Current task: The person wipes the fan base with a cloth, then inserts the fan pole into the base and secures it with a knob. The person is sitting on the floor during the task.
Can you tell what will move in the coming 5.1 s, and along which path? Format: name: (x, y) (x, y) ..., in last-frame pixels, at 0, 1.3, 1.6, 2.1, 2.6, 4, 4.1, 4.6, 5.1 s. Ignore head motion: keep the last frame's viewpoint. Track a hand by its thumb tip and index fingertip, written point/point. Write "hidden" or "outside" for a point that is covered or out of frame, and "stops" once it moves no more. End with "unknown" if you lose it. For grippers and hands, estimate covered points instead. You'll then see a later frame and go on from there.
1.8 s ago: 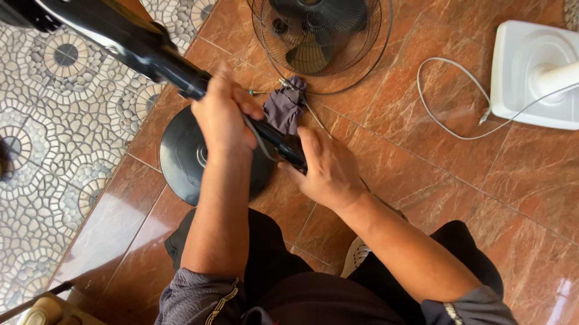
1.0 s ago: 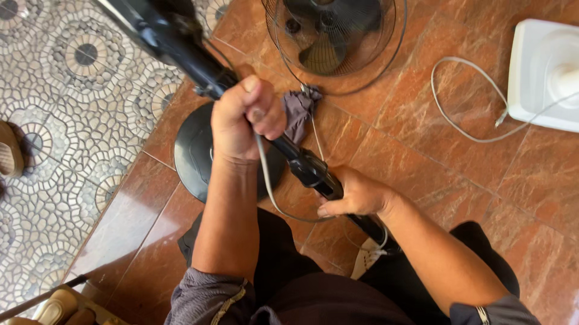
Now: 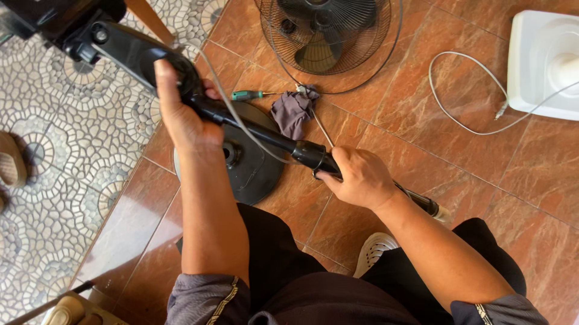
black fan pole with motor head: (240, 122) (275, 127) (296, 110) (313, 98) (267, 122) (274, 93) (282, 94) (298, 87) (298, 87)
purple-grey cloth: (292, 111) (292, 111) (292, 111) (292, 111) (292, 111) (292, 111) (292, 111) (292, 111) (232, 123)
grey power cord of the black fan: (262, 146) (296, 138) (202, 162) (219, 153) (215, 151) (239, 133) (254, 137) (238, 98) (238, 98)
left hand: (156, 62)/(186, 64) (193, 78)/(245, 81) (253, 79)/(261, 55) (171, 211)/(161, 222) (162, 224)/(143, 236) (162, 217)/(139, 235) (163, 217)/(139, 236) (165, 220)/(141, 238) (138, 231)/(125, 250)
right hand: (321, 176)/(337, 160) (302, 178)/(315, 168) (319, 161)/(330, 155) (337, 134)/(350, 124) (305, 148)/(316, 142) (302, 112)/(308, 105) (312, 107)/(315, 102) (294, 142)/(283, 123) (331, 159)/(329, 154)

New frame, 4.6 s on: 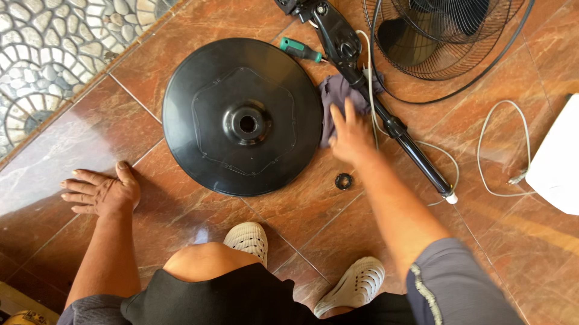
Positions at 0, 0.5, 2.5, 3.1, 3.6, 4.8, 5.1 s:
round black fan base: (243, 118) (243, 118) (243, 118) (263, 105) (311, 121) (305, 124) (311, 124)
purple-grey cloth: (338, 101) (361, 141) (358, 131) (402, 182) (417, 145) (369, 148) (371, 156)
left hand: (122, 161)/(72, 173) (70, 162)/(37, 180) (82, 78)/(43, 92) (229, 114)/(203, 94) (265, 91)/(234, 76) (259, 85)/(243, 68) (268, 79)/(247, 77)
right hand: (334, 138)/(334, 108) (364, 176)/(363, 168) (352, 198)/(351, 186) (444, 246)/(444, 226) (452, 189)/(446, 152) (327, 159)/(344, 138) (326, 180)/(344, 161)

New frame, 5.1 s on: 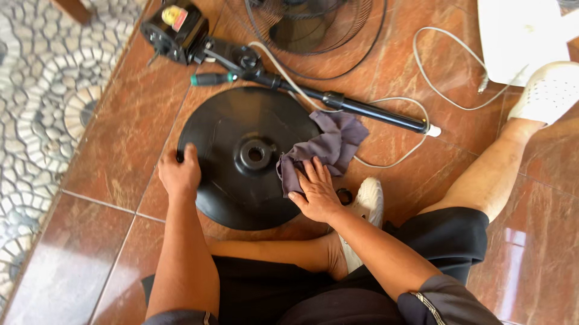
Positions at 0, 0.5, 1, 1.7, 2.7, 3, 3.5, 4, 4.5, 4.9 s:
round black fan base: (252, 157) (271, 157) (266, 163) (262, 170) (244, 187) (249, 182) (260, 186) (261, 180) (250, 174) (260, 182)
purple-grey cloth: (324, 149) (346, 139) (344, 142) (346, 145) (301, 180) (301, 176) (345, 179) (347, 169) (345, 155) (347, 159)
left hand: (192, 146)/(178, 153) (219, 144)/(186, 139) (207, 152)/(189, 156) (189, 159)/(181, 174) (201, 161)/(179, 169) (204, 168)/(185, 175) (200, 163)/(188, 167) (192, 161)/(186, 176) (215, 159)/(190, 164) (195, 147)/(188, 161)
right hand: (293, 193)/(298, 168) (329, 150)/(342, 149) (324, 158)/(337, 155) (323, 165)/(340, 154) (264, 191)/(266, 166) (284, 168)/(286, 152) (332, 169)/(334, 169) (327, 155)/(337, 162) (315, 158)/(330, 150) (323, 155)/(334, 150)

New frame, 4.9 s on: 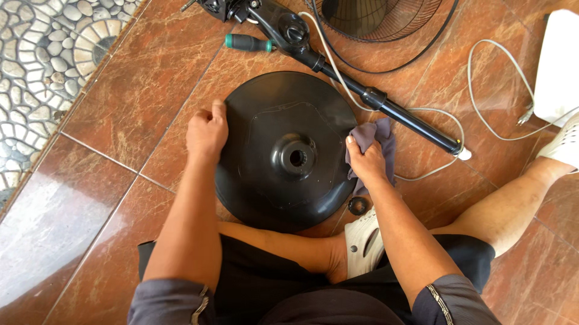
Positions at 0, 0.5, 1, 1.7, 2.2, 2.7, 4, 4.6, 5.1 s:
round black fan base: (288, 152) (313, 163) (360, 166) (270, 178) (227, 198) (228, 198) (230, 206) (234, 203) (239, 196)
purple-grey cloth: (373, 146) (410, 134) (406, 70) (319, 251) (304, 202) (304, 163) (224, 172) (311, 187) (289, 186)
left hand: (223, 101)/(211, 114) (275, 152)/(251, 141) (300, 147)/(291, 141) (206, 118)/(209, 102) (150, 231)/(150, 192) (146, 242)/(145, 197) (163, 259)/(154, 214) (160, 253)/(158, 210) (163, 236)/(141, 198)
right hand: (349, 137)/(360, 134) (396, 132)/(404, 123) (418, 118)/(434, 93) (309, 281)/(315, 254) (302, 219)/(300, 208) (290, 178)/(292, 154) (246, 176)/(225, 164) (318, 182)/(312, 165) (303, 201)/(289, 182)

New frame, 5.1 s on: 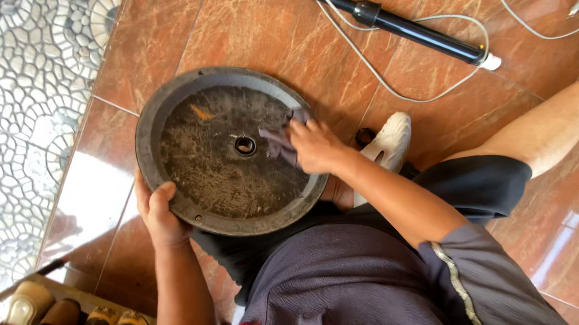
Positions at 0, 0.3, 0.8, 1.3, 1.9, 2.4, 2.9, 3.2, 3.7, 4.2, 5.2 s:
round black fan base: (233, 150) (238, 137) (293, 81) (297, 59) (203, 73) (181, 66) (172, 70) (177, 70) (173, 76) (164, 75) (241, 82)
purple-grey cloth: (288, 138) (270, 214) (386, 83) outside (279, 109) (206, 39) (249, 71) (200, 123) (278, 89) (266, 36) (453, 126)
left hand: (165, 187)/(145, 158) (164, 191)/(124, 152) (315, 111)/(251, 65) (269, 82)/(210, 83) (156, 129)/(128, 115) (147, 119)/(139, 128) (122, 124)/(127, 130) (126, 122)/(133, 136) (126, 123)/(129, 128) (122, 131)/(126, 145) (167, 92)/(166, 102)
right hand: (303, 151)/(289, 134) (290, 245)/(267, 198) (373, 118)/(361, 68) outside (268, 92)/(268, 86) (209, 120)/(204, 96) (242, 120)/(243, 96) (221, 156)/(206, 129) (271, 103)/(267, 88) (249, 50)/(246, 24) (448, 131)/(470, 113)

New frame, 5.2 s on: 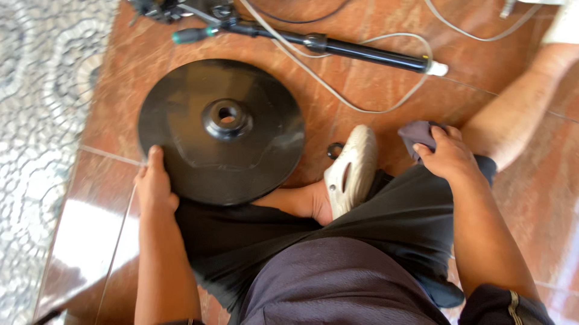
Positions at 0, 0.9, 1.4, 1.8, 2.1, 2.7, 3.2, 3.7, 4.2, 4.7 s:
black fan pole with motor head: (280, 35) (280, 35) (280, 35) (280, 35) (280, 35) (281, 45) (226, 72) (220, 115) (162, 157) (159, 197)
round black fan base: (222, 130) (222, 129) (227, 128) (235, 124) (239, 128) (253, 131) (238, 134) stops
purple-grey cloth: (419, 138) (405, 136) stops
grey power cord of the black fan: (380, 112) (380, 112) (399, 114) (426, 84) (451, 51) (376, 123) (335, 93) (316, 187) (317, 163) (342, 198)
left hand: (156, 149)/(157, 158) (165, 149)/(166, 162) (167, 135)/(169, 146) (177, 135)/(180, 144) (185, 141)/(190, 165) (203, 151)/(198, 178) (206, 108)/(214, 117) (215, 71)/(224, 80) (138, 119)/(146, 121) (129, 169)/(136, 171)
right hand: (417, 144)/(433, 124) (338, 136)/(340, 126) (407, 97)/(413, 99) (450, 45)/(444, 45) (463, 1)/outside (373, 80)/(374, 59) (354, 140)/(349, 103) (345, 208)/(341, 169) (343, 214)/(338, 177) (369, 198)/(360, 172)

